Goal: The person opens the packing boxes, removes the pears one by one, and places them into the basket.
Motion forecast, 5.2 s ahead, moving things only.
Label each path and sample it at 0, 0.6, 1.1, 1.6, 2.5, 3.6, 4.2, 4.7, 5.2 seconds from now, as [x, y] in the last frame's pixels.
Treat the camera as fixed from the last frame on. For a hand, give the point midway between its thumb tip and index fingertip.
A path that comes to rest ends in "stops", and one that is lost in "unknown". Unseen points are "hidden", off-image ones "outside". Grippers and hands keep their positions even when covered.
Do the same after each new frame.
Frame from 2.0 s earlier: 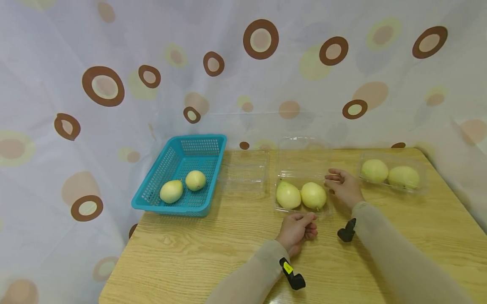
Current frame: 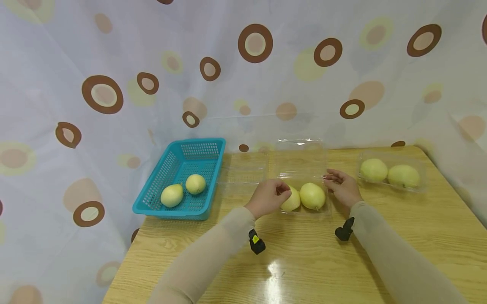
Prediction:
yellow pear: [291, 198] [292, 199] [292, 199] [292, 199] [291, 200] [288, 182] [261, 172] [237, 166] [219, 167]
left hand: [295, 191] [298, 196] [297, 197] [297, 197] [298, 197] [293, 180] [268, 172] [244, 165] [227, 165]

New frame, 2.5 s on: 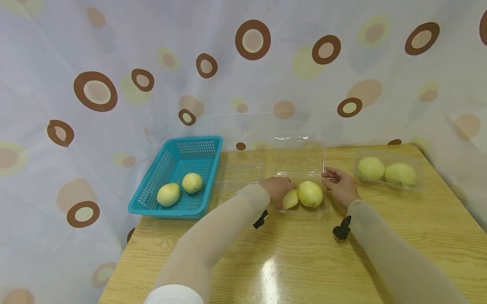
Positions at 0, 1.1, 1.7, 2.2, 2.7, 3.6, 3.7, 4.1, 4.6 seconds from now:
yellow pear: [289, 198] [287, 181] [259, 171] [234, 165] [216, 166] [195, 177] [194, 178] [195, 183] [194, 188]
left hand: [295, 195] [291, 179] [266, 171] [242, 164] [225, 164] [205, 175] [204, 176] [204, 182] [203, 186]

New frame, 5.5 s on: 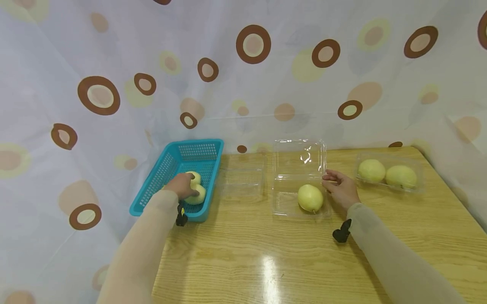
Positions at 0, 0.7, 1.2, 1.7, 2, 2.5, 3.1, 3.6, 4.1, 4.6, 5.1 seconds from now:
yellow pear: [310, 198] [310, 198] [310, 198] [310, 198] [311, 198] [311, 199] [311, 198] [310, 198] [309, 197] [311, 195] [306, 190]
left hand: [205, 183] [235, 172] [273, 177] [302, 188] [306, 188] [312, 189] [312, 191] [311, 191] [310, 191] [313, 188] [309, 183]

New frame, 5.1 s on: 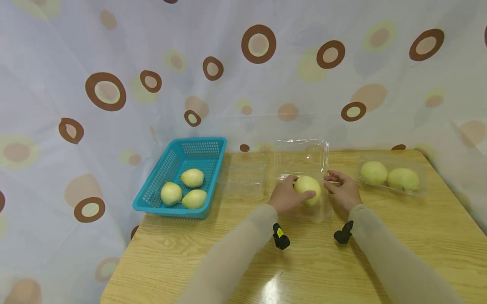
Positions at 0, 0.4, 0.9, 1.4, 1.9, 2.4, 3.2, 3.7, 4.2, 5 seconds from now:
yellow pear: [307, 190] [299, 184] [291, 173] [274, 163] [238, 157] [206, 160] [200, 176] [204, 179] [205, 181] [206, 182]
left hand: [310, 183] [302, 179] [294, 167] [278, 158] [243, 153] [212, 155] [207, 171] [211, 174] [210, 177] [209, 180]

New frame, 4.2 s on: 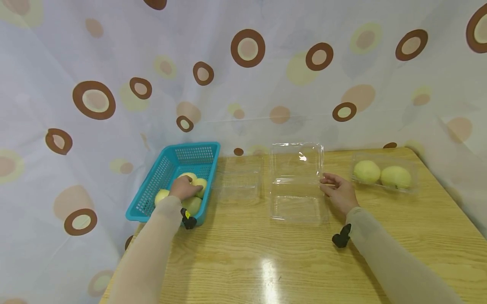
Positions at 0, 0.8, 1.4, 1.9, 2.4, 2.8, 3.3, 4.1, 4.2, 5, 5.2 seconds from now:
clear plastic clamshell box: [298, 184] [297, 184] [298, 183] [300, 183] [295, 184] [290, 182] [288, 181] stops
left hand: [204, 181] [203, 185] [253, 184] [295, 213] [293, 207] [292, 203] [289, 197] [290, 194] [292, 194] [313, 193] [320, 190]
right hand: [323, 178] [324, 178] [323, 177] [324, 176] [320, 172] [318, 171] [316, 176] [320, 178] [322, 180] [353, 185] [366, 182]

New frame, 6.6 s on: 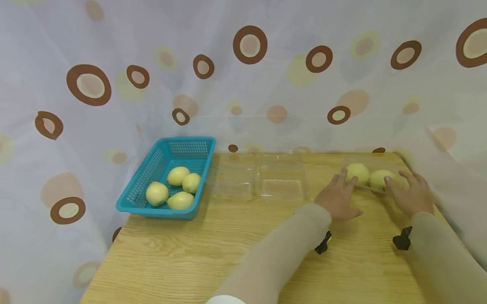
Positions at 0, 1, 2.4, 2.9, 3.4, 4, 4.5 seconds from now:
clear plastic box with two pears: [373, 177] [371, 177] [358, 187] [352, 190] [349, 192] stops
left hand: [361, 193] [364, 199] [346, 208] [339, 209] [334, 211] stops
right hand: [393, 174] [389, 175] [376, 184] [372, 189] [368, 191] stops

